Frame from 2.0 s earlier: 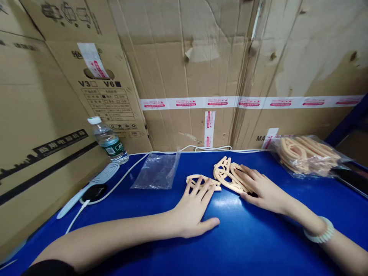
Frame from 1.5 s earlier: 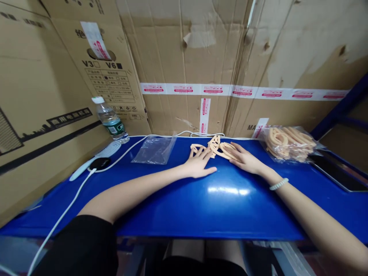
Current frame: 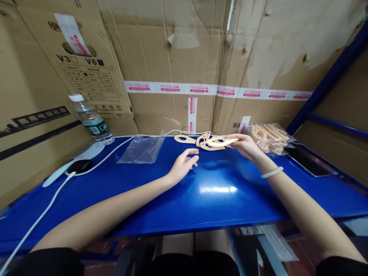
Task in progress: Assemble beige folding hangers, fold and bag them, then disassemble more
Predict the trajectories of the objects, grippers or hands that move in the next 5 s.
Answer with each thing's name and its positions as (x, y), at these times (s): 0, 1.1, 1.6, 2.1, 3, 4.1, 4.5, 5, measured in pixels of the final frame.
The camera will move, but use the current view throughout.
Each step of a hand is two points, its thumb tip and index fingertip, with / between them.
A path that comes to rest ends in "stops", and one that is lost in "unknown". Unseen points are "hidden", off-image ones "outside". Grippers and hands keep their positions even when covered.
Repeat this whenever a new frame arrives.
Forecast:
beige folding hanger: (220, 142) (198, 159) (207, 161) (203, 176) (202, 180) (195, 167) (196, 168) (200, 166)
left hand: (198, 156)/(200, 151) (191, 149)/(189, 154) (201, 159)/(201, 165) (206, 170)/(206, 170) (206, 169)/(204, 178) (196, 155)/(201, 152) (197, 151)/(201, 151) (201, 156)/(201, 167)
right hand: (227, 143)/(225, 139) (217, 153)/(219, 156) (215, 158)/(216, 157) (212, 166)/(210, 166) (214, 171)/(209, 173) (227, 157)/(223, 149) (205, 180)/(201, 182) (210, 170)/(211, 176)

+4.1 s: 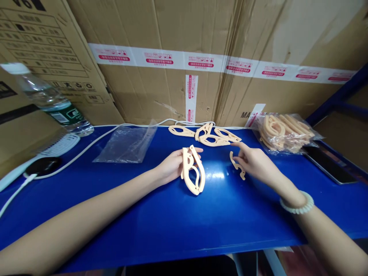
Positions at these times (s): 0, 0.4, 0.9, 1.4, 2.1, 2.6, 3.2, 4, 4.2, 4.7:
beige folding hanger: (193, 170) (194, 173) (199, 170) (189, 162) (188, 161) (184, 157) (197, 162) (196, 160) (197, 158) (203, 170)
small beige hanger end piece: (237, 166) (239, 167) (239, 167) (237, 164) (235, 162) (233, 157) (230, 152) stops
curved beige hanger arm: hidden hidden hidden (240, 152) (222, 164) (223, 161) (219, 152) stops
left hand: (195, 154)/(201, 151) (195, 150)/(202, 149) (202, 159)/(201, 172) (191, 147)/(189, 161) (190, 149)/(188, 160) (186, 149)/(187, 149) (199, 160)/(201, 158) (196, 163)/(202, 160) (194, 162)/(199, 160) (200, 172)/(205, 167)
right hand: (234, 158)/(229, 147) (206, 193)/(199, 194) (212, 177)/(213, 182) (230, 165)/(224, 162) (238, 178)/(235, 170) (224, 179)/(223, 175) (205, 185)/(195, 173) (214, 175)/(205, 160) (218, 169)/(211, 157) (213, 169)/(211, 174)

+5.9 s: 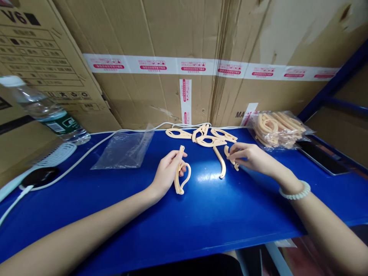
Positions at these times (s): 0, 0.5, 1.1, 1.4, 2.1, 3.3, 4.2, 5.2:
beige folding hanger: (180, 172) (183, 170) (197, 165) (191, 174) (177, 162) (182, 153) (182, 161) (179, 165)
small beige hanger end piece: (229, 155) (238, 157) stops
beige hanger hook: hidden hidden hidden hidden (213, 166) (203, 162) stops
left hand: (186, 150)/(187, 157) (183, 149)/(182, 154) (195, 169)/(197, 155) (204, 180)/(202, 179) (202, 181)/(201, 188) (189, 171)/(186, 171) (181, 191)/(187, 175) (177, 182)/(184, 180)
right hand: (231, 159)/(228, 162) (211, 180)/(202, 169) (207, 179)/(208, 176) (207, 183)/(208, 178) (209, 180)/(205, 178) (234, 161)/(229, 154) (220, 180)/(219, 170) (238, 142)/(234, 138)

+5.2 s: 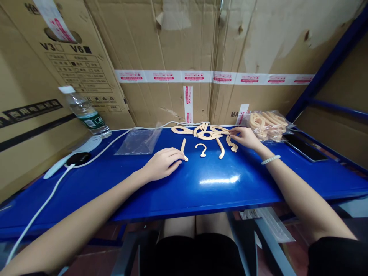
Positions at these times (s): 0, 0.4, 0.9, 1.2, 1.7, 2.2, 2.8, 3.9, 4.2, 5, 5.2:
beige folding hanger: (209, 135) (206, 135) (207, 126) (218, 137) (230, 126) (221, 135) (206, 157) (200, 154) (200, 155) (197, 173) (196, 172)
left hand: (181, 161)/(187, 161) (183, 167)/(187, 168) (184, 172)/(189, 173) (187, 166)/(193, 162) (205, 169)/(206, 155) (185, 155)/(187, 155) (199, 160)/(200, 155) (189, 151)/(187, 154) (195, 157)/(195, 159) (201, 164)/(206, 164) (201, 163)/(204, 166)
right hand: (231, 135)/(228, 133) (211, 140)/(207, 132) (208, 133)/(206, 121) (220, 145)/(218, 129) (229, 135)/(231, 122) (222, 143)/(219, 127) (208, 161)/(202, 148) (216, 144)/(220, 147) (213, 153)/(212, 150) (209, 160)/(205, 162) (209, 160)/(205, 163)

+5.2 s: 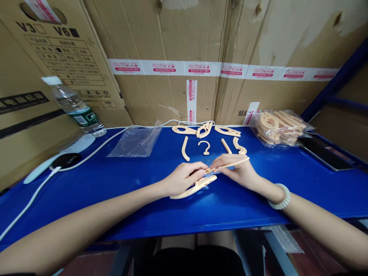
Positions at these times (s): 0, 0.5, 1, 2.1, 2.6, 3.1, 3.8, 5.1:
beige folding hanger: (201, 183) (200, 184) (197, 186) (191, 176) (192, 174) (197, 170) (197, 164) (193, 163)
left hand: (206, 170)/(210, 174) (205, 170)/(199, 183) (205, 170)/(200, 183) (198, 157)/(201, 157) (196, 155)/(202, 153) (202, 161)/(206, 163) (200, 157)/(199, 164) (198, 155)/(194, 164)
right hand: (217, 168)/(211, 171) (217, 173)/(210, 176) (215, 176)/(208, 180) (242, 147)/(238, 144) (208, 181)/(197, 179) (206, 181)/(206, 185) (209, 176)/(214, 178) (212, 176)/(212, 180)

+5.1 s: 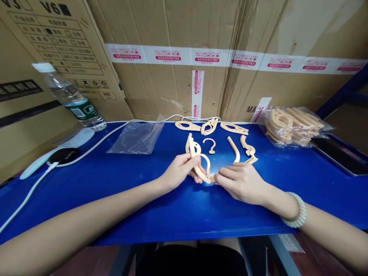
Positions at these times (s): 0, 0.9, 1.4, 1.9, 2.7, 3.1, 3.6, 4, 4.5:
beige folding hanger: (200, 164) (197, 161) (198, 161) (200, 161) (206, 158) (207, 158) (207, 155) (204, 154) (205, 167)
curved beige hanger arm: (237, 167) (235, 149) (235, 146) (235, 141) stops
left hand: (205, 155)/(200, 165) (203, 154)/(200, 164) (205, 153)/(200, 165) (206, 154)/(201, 157) (209, 162)/(210, 155) (209, 162)/(211, 155) (205, 161)/(208, 156) (200, 157)/(204, 155) (205, 167)/(209, 163)
right hand: (220, 179)/(219, 183) (231, 162)/(230, 163) (232, 158)/(230, 155) (226, 162)/(218, 155) (222, 172)/(210, 163) (217, 175)/(210, 174) (222, 172)/(212, 154) (227, 156)/(224, 148) (218, 166)/(216, 175)

